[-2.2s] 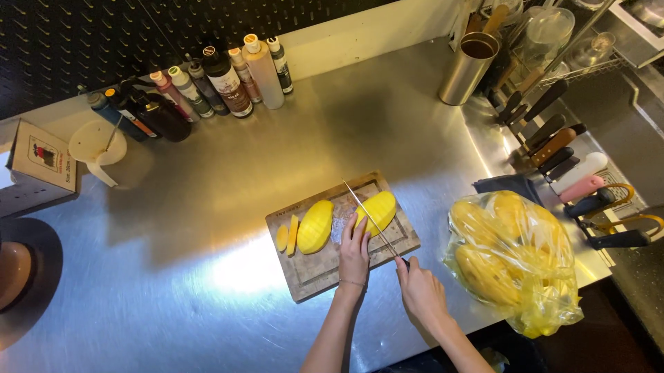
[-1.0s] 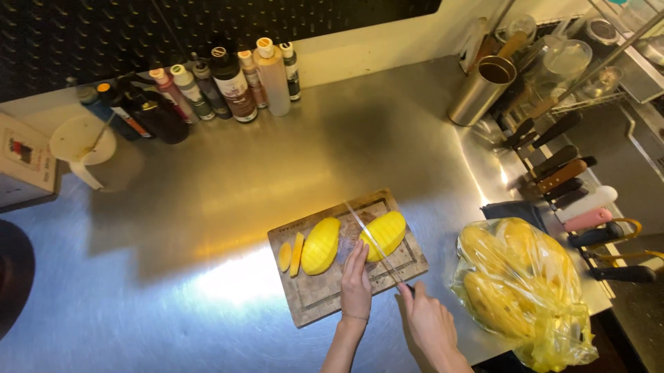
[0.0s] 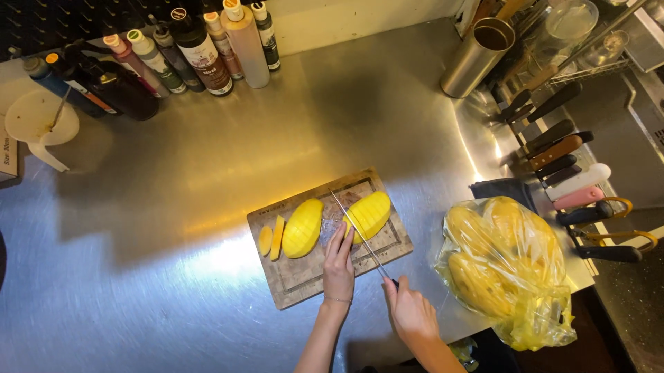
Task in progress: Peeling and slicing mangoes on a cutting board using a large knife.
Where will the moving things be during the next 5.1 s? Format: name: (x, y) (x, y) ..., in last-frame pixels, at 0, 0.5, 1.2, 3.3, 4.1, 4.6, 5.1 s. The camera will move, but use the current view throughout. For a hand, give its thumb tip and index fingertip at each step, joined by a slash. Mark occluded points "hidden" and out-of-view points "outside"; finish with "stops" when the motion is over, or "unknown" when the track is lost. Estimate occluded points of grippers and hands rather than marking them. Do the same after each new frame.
long serrated knife with black handle: (365, 241) (356, 235) (361, 246) hidden outside (560, 272) (625, 331)
yellow translucent plastic bag: (506, 269) (506, 269) (506, 269) (506, 269) (484, 254) (462, 254) (455, 248)
whole yellow mango with blemish: (467, 226) (467, 226) (467, 226) (467, 226) (467, 226) (467, 226) (450, 226)
left hand: (347, 249)/(351, 228) (347, 244)/(342, 230) (349, 247)/(347, 234) (426, 257)/(432, 235) (451, 298)/(448, 289) (478, 256)/(484, 242) (440, 224)/(454, 209)

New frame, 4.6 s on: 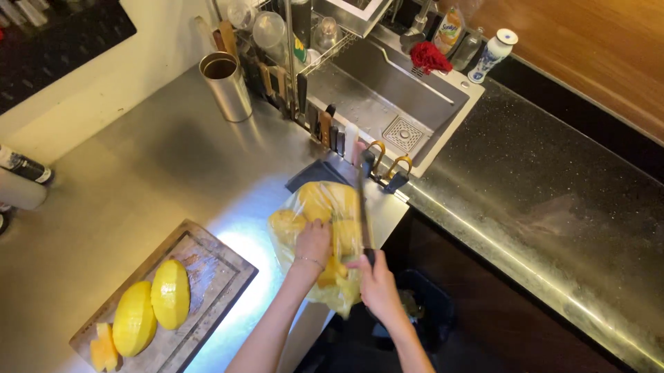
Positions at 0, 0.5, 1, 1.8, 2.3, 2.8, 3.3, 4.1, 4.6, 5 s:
long serrated knife with black handle: (365, 223) (410, 245) (398, 296) (316, 243) (302, 192) (329, 143) (354, 126) (371, 166) (323, 192) (362, 204)
yellow translucent plastic bag: (324, 243) (317, 242) (320, 239) (322, 257) (310, 233) (310, 233) (310, 233) (312, 233) (311, 241) (316, 239)
whole yellow mango with blemish: (287, 225) (288, 233) (270, 235) (277, 262) (263, 223) stops
whole yellow mango with dark spots: (314, 201) (314, 201) (314, 201) (314, 201) (314, 201) (299, 211) (306, 206) (302, 214) stops
whole yellow mango: (330, 269) (330, 269) (330, 269) (330, 269) (330, 269) (330, 269) (330, 269) (330, 269) (321, 270) (315, 260)
left hand: (326, 241)/(325, 227) (288, 233)/(290, 214) (288, 243)/(285, 219) (294, 236)/(298, 237) (297, 218)/(270, 213) (325, 217)/(293, 201) (320, 218)/(300, 193) (308, 266)/(314, 254) (303, 267)/(311, 250) (314, 281)/(303, 248)
right hand: (367, 260)/(365, 260) (405, 297)/(390, 298) (396, 346)/(387, 339) (320, 309)/(320, 317) (308, 222)/(314, 226) (329, 185)/(336, 180) (348, 168)/(356, 166) (369, 209)/(378, 214) (331, 230)/(331, 236) (361, 246)/(368, 252)

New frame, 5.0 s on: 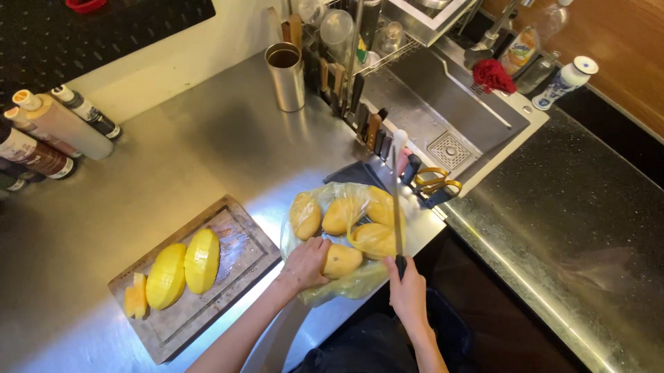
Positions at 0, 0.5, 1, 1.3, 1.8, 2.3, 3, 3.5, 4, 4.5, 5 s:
long serrated knife with black handle: (397, 218) (407, 212) (412, 206) (411, 189) (409, 183) (423, 172) (422, 169) (342, 193) (349, 198) (356, 189) (316, 182)
yellow translucent plastic bag: (342, 240) (342, 240) (342, 240) (348, 237) (349, 234) (353, 231) (352, 226) stops
smooth whole yellow mango: (382, 206) (382, 206) (382, 206) (382, 206) (383, 209) (393, 200) (338, 194) (230, 243) (247, 174) (266, 172) (247, 208)
left hand: (331, 279)/(329, 245) (373, 260)/(375, 224) (374, 267)/(367, 228) (380, 238)/(373, 218) (375, 211)/(391, 198) (398, 208)/(405, 202) (348, 209)/(340, 177) (212, 232)/(241, 219) (266, 176)/(250, 169) (280, 181)/(259, 164) (246, 204)/(253, 205)
right hand: (386, 258)/(391, 266) (400, 240)/(410, 245) (403, 239)/(410, 245) (403, 228)/(411, 228) (404, 219)/(411, 217) (406, 215)/(407, 209) (401, 218)/(394, 223) (341, 233)/(337, 245) (347, 233)/(343, 245) (352, 221)/(343, 230) (310, 210)/(300, 210)

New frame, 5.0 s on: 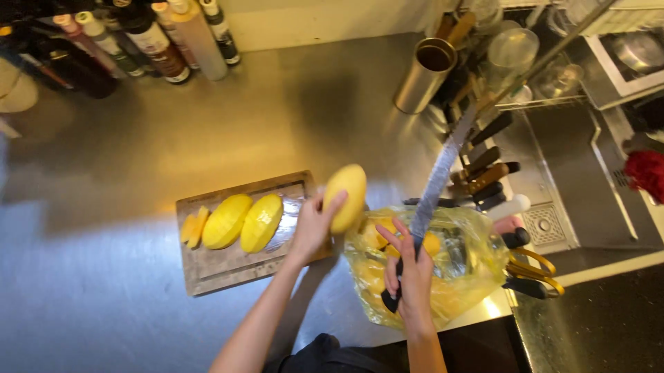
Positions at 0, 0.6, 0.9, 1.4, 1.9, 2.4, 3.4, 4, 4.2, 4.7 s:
long serrated knife with black handle: (427, 207) (336, 193) (331, 194) (326, 194) (327, 197) (328, 193) (320, 180) (390, 214) (482, 231) (558, 287)
smooth whole yellow mango: (344, 198) (306, 224) (301, 223) (299, 221) (299, 222) (299, 221) (287, 224) (322, 250) (433, 284) (496, 319)
left hand: (344, 193)/(344, 193) (252, 205)/(250, 193) (251, 208)/(253, 199) (249, 215)/(249, 203) (246, 222)/(252, 206) (249, 227)/(249, 213) (280, 244)/(280, 217) (327, 264)/(322, 229) (393, 279)/(399, 253) (387, 243)/(371, 213)
right hand: (409, 234)/(392, 224) (323, 216)/(320, 222) (313, 216)/(313, 224) (307, 216)/(310, 222) (310, 215)/(311, 223) (309, 215)/(311, 221) (300, 235)/(307, 221) (374, 269)/(359, 259) (451, 293)/(440, 291) (520, 338)/(491, 322)

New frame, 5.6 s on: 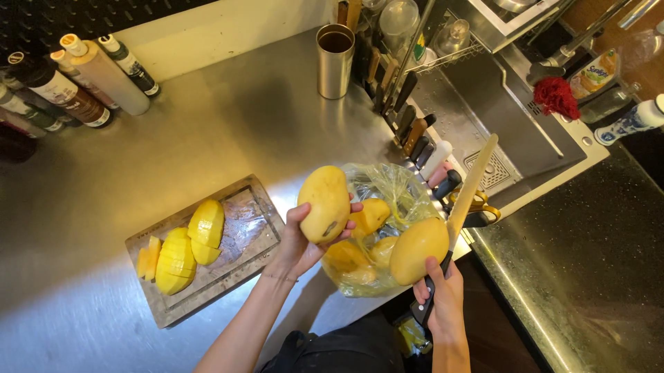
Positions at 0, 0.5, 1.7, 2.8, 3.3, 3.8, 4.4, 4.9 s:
long serrated knife with black handle: (462, 212) (429, 192) (504, 245) (508, 237) (520, 244) (509, 229) (400, 178) (204, 250)
smooth whole yellow mango: (419, 251) (393, 219) (337, 197) stops
whole yellow mango with blemish: (324, 204) (303, 203) (450, 271) (451, 264) (463, 274) (453, 264) (351, 236) (224, 217)
whole yellow mango: (385, 253) (385, 253) (385, 253) (385, 253) (394, 261) (394, 255) (376, 266) (348, 283)
left hand: (309, 204)/(348, 195) (330, 226)/(286, 177) (365, 212)/(355, 197) (389, 227)/(366, 211) (385, 255)/(390, 244) (384, 255)/(390, 236) (312, 214)/(360, 236) (194, 205)/(236, 191)
right hand: (431, 257)/(425, 258) (390, 210)/(403, 223) (472, 282)/(458, 280) (471, 277)/(458, 274) (488, 289)/(469, 283) (482, 279)/(455, 271) (355, 256)/(377, 216) (269, 279)/(262, 235)

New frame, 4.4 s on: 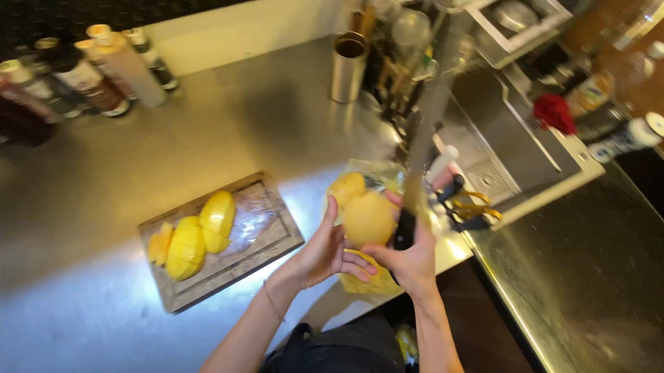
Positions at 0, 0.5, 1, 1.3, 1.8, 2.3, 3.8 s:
long serrated knife with black handle: (417, 166) (230, 227) (217, 257) (216, 256) (212, 251) (195, 244) (259, 201)
whole yellow mango with blemish: (369, 220) (245, 200) (228, 206) (228, 205) (223, 204) (229, 204) (246, 208)
whole yellow mango: (389, 253) (370, 260) hidden hidden hidden hidden hidden
left hand: (330, 199)/(374, 223) (216, 189)/(257, 176) (190, 199)/(228, 181) (189, 203)/(227, 183) (184, 205)/(218, 189) (188, 203)/(220, 186) (208, 200)/(237, 188)
right hand: (372, 239)/(392, 203) (292, 256)/(286, 214) (268, 258)/(254, 216) (269, 254)/(253, 211) (264, 250)/(244, 212) (257, 245)/(237, 198) (292, 214)/(278, 174)

